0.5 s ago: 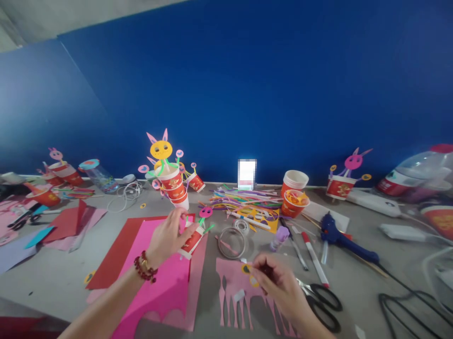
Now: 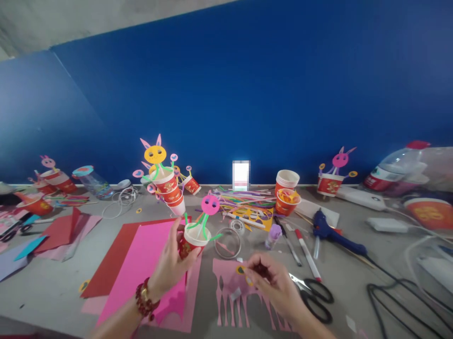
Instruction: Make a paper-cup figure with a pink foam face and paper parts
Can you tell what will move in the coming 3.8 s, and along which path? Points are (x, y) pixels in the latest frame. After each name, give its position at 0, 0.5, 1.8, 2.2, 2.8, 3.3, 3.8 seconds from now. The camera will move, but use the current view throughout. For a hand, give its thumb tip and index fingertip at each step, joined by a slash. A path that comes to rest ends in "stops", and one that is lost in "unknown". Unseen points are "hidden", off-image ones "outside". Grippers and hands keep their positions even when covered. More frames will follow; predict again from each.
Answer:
paper-cup figure with pink face and green straws: (194, 244) (213, 273) (215, 277) stops
small yellow paper disc with green center: (241, 269) (256, 256) (249, 258) (251, 262) stops
left hand: (195, 244)/(186, 219) (222, 270)/(216, 242) (225, 275)/(220, 247) (226, 277)/(221, 247) (226, 283)/(220, 247) stops
right hand: (244, 268)/(247, 275) (262, 254)/(266, 263) (252, 256)/(257, 264) (247, 261)/(251, 266) stops

